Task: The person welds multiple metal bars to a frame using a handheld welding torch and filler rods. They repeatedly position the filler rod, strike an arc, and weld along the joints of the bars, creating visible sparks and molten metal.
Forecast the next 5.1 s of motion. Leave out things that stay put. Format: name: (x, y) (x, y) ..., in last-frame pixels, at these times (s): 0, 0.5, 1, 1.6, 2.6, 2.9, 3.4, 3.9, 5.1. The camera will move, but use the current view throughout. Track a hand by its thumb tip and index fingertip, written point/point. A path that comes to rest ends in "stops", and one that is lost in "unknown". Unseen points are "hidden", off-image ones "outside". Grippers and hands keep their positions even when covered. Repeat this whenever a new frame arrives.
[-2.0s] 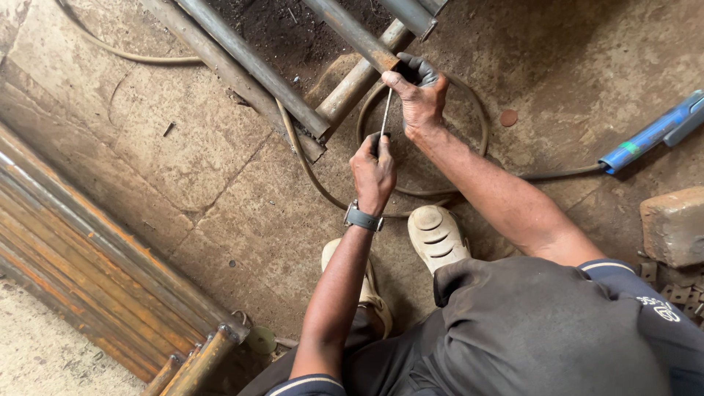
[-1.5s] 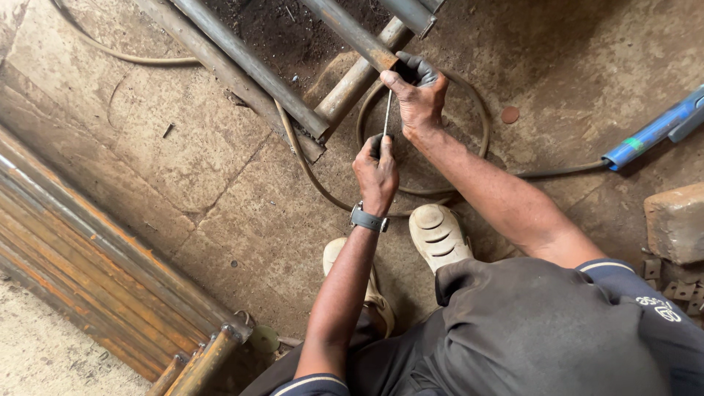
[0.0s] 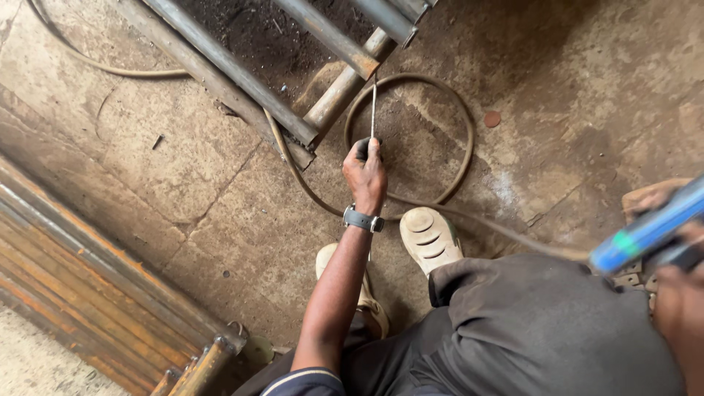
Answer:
blue welding electrode holder: (655, 225) (568, 237) (559, 232) (559, 228) (583, 240) (570, 237) (552, 234) (552, 233) (660, 96)
thin metal filler rod: (373, 130) (372, 134) (373, 132) hidden (341, 98) (341, 96) (337, 105) (340, 107) (235, 50)
steel pipe with rusty end: (327, 34) (327, 34) (327, 34) hidden (345, 42) (355, 26) (361, 27) (360, 21) (379, 44)
dark grey steel pipe: (233, 68) (233, 68) (233, 68) (233, 68) (233, 68) (233, 68) (233, 68) (233, 68) (249, 56)
left hand: (373, 138)/(377, 141) (373, 137)/(377, 141) (374, 138)/(379, 141) (370, 145)/(374, 145) (301, 11)/(301, 16) outside/(312, 2) outside/(309, 6) outside/(310, 1) (255, 68)/(236, 76)
right hand: (631, 241)/(652, 219) (585, 253)/(606, 226) (553, 270)/(595, 221) (568, 264)/(597, 223) (600, 250)/(603, 231) (607, 249)/(605, 230) (592, 244)/(583, 227) (581, 242)/(577, 228) (608, 106)/(632, 97)

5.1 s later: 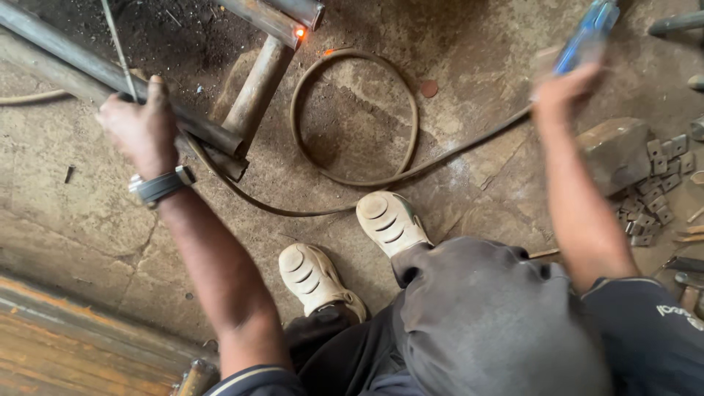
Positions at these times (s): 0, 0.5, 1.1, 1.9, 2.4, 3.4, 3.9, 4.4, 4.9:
blue welding electrode holder: (585, 42) (562, 66) (562, 66) (562, 66) (562, 66) (562, 66) (562, 66) (579, 95) (596, 123)
thin metal filler rod: (123, 61) (147, 38) (183, 38) (310, 127) (277, 158) (290, 159) (299, 154) stops
dark grey steel pipe: (119, 79) (170, 59) (210, 62) (227, 81) stops
small rusty metal disc: (429, 88) (429, 98) (399, 110) (319, 150) hidden hidden hidden hidden hidden
left hand: (154, 77)/(135, 90) (186, 37)/(150, 54) (202, 27)/(189, 46) (319, 144)/(320, 144) (288, 171)/(277, 172) (291, 169)/(292, 163) (300, 165)/(306, 163) stops
right hand: (539, 57)/(561, 44) (431, 89)/(435, 79) (405, 104)/(402, 93) (334, 150)/(324, 129) (303, 126)/(308, 108) (274, 106)/(282, 84) (289, 105)/(294, 76) unknown

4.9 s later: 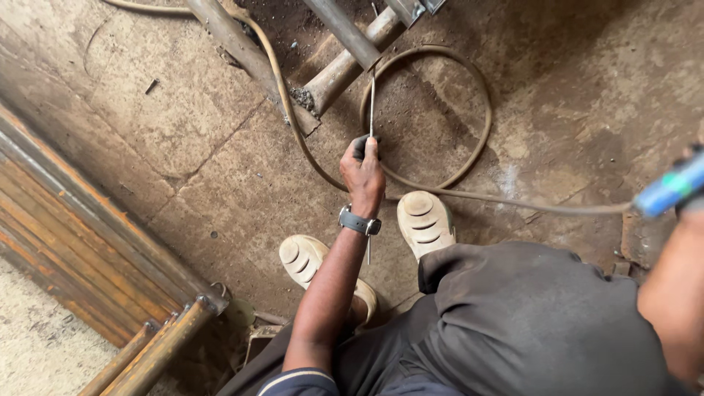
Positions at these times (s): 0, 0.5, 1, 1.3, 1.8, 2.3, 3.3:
blue welding electrode holder: (673, 187) (583, 238) (562, 232) (561, 229) (562, 229) stops
right hand: (690, 142)/(692, 124) (602, 236)/(613, 211) (596, 241)/(600, 220) (595, 243)/(601, 217) (584, 246)/(603, 216) (584, 244)/(602, 213) (603, 252)/(610, 219)

